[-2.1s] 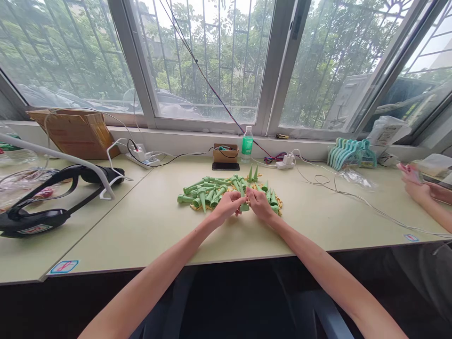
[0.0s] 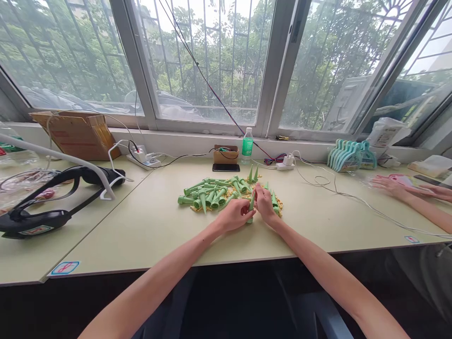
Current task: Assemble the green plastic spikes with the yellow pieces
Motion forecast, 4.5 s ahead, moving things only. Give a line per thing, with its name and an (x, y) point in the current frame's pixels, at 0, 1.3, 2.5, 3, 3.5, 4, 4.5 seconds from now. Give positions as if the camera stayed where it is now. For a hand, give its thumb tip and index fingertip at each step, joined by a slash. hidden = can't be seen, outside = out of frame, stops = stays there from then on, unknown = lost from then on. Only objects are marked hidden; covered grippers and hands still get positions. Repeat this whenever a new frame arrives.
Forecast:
left hand: (254, 212)/(246, 216) (253, 211)/(252, 213) (256, 208)/(250, 210) (258, 210)/(253, 209) (258, 209)/(250, 209) stops
right hand: (257, 183)/(256, 197) (260, 181)/(256, 194) (266, 179)/(261, 191) (263, 179)/(258, 192) (262, 178)/(255, 192) (261, 179)/(250, 192) (258, 180)/(249, 192)

